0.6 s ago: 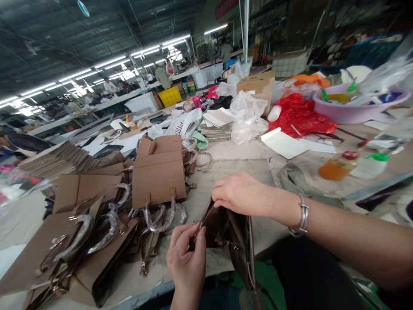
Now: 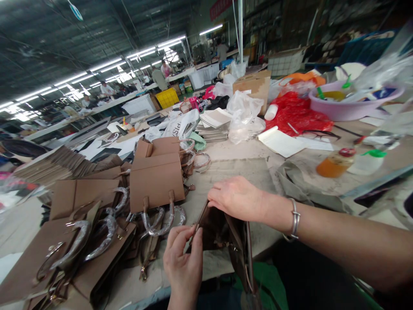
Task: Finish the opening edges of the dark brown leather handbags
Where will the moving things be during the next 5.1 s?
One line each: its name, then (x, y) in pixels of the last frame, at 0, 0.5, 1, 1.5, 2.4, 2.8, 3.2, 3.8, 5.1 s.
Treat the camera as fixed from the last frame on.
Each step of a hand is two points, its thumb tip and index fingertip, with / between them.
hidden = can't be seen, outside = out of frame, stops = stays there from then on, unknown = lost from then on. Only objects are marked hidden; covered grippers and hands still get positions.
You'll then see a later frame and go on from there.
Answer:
dark brown leather handbag: (228, 234) (225, 234) (222, 226) (224, 226) (221, 222) (227, 227) (217, 237) (217, 243) (213, 241)
left hand: (199, 231)/(197, 232) (200, 232)/(200, 232) (202, 206)/(198, 219) (208, 210)/(204, 206) (214, 189)/(208, 196) (191, 201)/(187, 213) (195, 220)/(196, 205) (214, 223)/(209, 226) (204, 214)/(199, 220)
right hand: (210, 202)/(216, 202) (211, 200)/(215, 202) (218, 193)/(211, 188) (217, 188)/(217, 191) (231, 267)/(235, 227) (268, 218)/(266, 178) (236, 206)/(226, 188) (237, 204)/(225, 200) (230, 209)/(215, 213)

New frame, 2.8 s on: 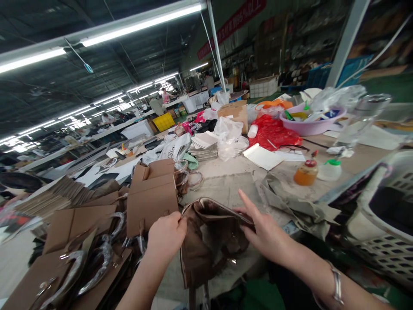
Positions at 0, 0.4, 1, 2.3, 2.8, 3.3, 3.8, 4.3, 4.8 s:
dark brown leather handbag: (213, 239) (205, 250) (205, 255) (202, 255) (204, 253) (204, 248) stops
left hand: (182, 219)/(179, 230) (186, 236)/(186, 222) (201, 236)/(198, 240) (194, 230)/(191, 236) (202, 235)/(202, 230) (192, 221)/(191, 229) (192, 217)/(192, 226) (193, 214)/(193, 223) (192, 215)/(193, 223)
right hand: (247, 227)/(240, 192) (221, 219)/(212, 204) (222, 217)/(211, 215) (216, 223)/(203, 227) (214, 224)/(208, 226) (214, 215)/(206, 214) (211, 214)/(207, 208) (210, 212)/(210, 217) (199, 214)/(206, 217)

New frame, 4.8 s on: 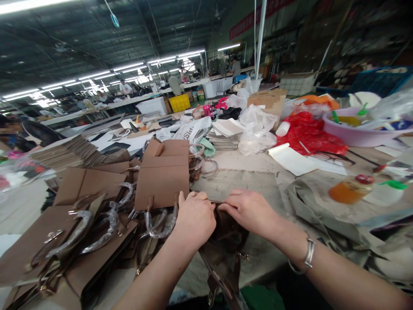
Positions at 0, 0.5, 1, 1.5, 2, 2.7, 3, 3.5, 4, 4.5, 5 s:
left hand: (212, 205)/(210, 214) (209, 206)/(208, 214) (206, 208)/(202, 217) (212, 206)/(206, 214) (214, 212)/(209, 215) (206, 219)/(211, 210) (206, 219)/(207, 211) (203, 220)/(206, 216) (210, 211)/(204, 216) (209, 214)/(205, 215) (208, 210)/(205, 216)
right hand: (221, 206)/(227, 211) (216, 209)/(221, 206) (218, 209)/(226, 213) (225, 216)/(235, 221) (218, 205)/(228, 211) (222, 228)/(227, 211) (221, 212)/(224, 214) (221, 206)/(228, 213) (220, 207)/(225, 212) (217, 208)/(221, 210) (217, 206)/(222, 211)

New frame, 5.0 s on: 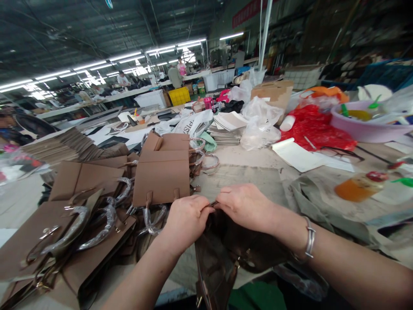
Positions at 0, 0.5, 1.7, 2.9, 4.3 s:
left hand: (211, 207)/(207, 214) (205, 216)/(204, 211) (206, 215)/(209, 212) (208, 208)/(211, 208) (209, 210)/(212, 211)
right hand: (219, 203)/(225, 209) (221, 207)/(211, 200) (218, 211)/(223, 218) (225, 209)/(216, 201) (220, 202)/(219, 205)

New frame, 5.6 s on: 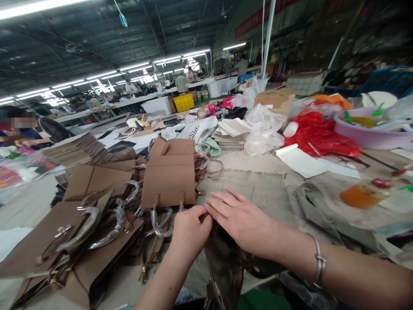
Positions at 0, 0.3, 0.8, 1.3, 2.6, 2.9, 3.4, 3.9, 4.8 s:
dark brown leather handbag: (232, 255) (233, 255) (237, 247) (241, 251) (229, 266) (223, 271) (207, 284) (205, 298) outside
left hand: (208, 213)/(211, 219) (208, 214)/(211, 219) (212, 218)/(213, 214) (210, 213)/(213, 213) (197, 223)/(200, 228) (189, 227)/(186, 233) (179, 240)/(174, 244) (174, 245)/(175, 250) outside
right hand: (222, 219)/(208, 208) (225, 216)/(211, 204) (246, 211)/(233, 193) (284, 247)/(273, 218) (277, 273)/(263, 258) (266, 289)/(253, 266) outside/(236, 286) outside/(239, 290) outside/(252, 299)

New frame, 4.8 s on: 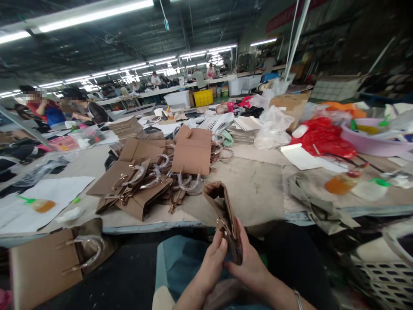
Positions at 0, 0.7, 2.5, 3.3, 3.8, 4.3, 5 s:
dark brown leather handbag: (225, 217) (270, 200) (228, 203) (225, 191) stops
left hand: (225, 240)/(233, 228) (207, 217)/(211, 213) (193, 203)/(194, 193) (209, 190)/(208, 187) (211, 191)/(209, 187) (209, 190)/(207, 188) (211, 189)/(211, 190)
right hand: (228, 257)/(240, 218) (318, 232)/(325, 259) (250, 234)/(248, 240) (252, 217)/(250, 223) (230, 178)/(231, 182) (234, 183)/(233, 182) (231, 172)/(235, 175)

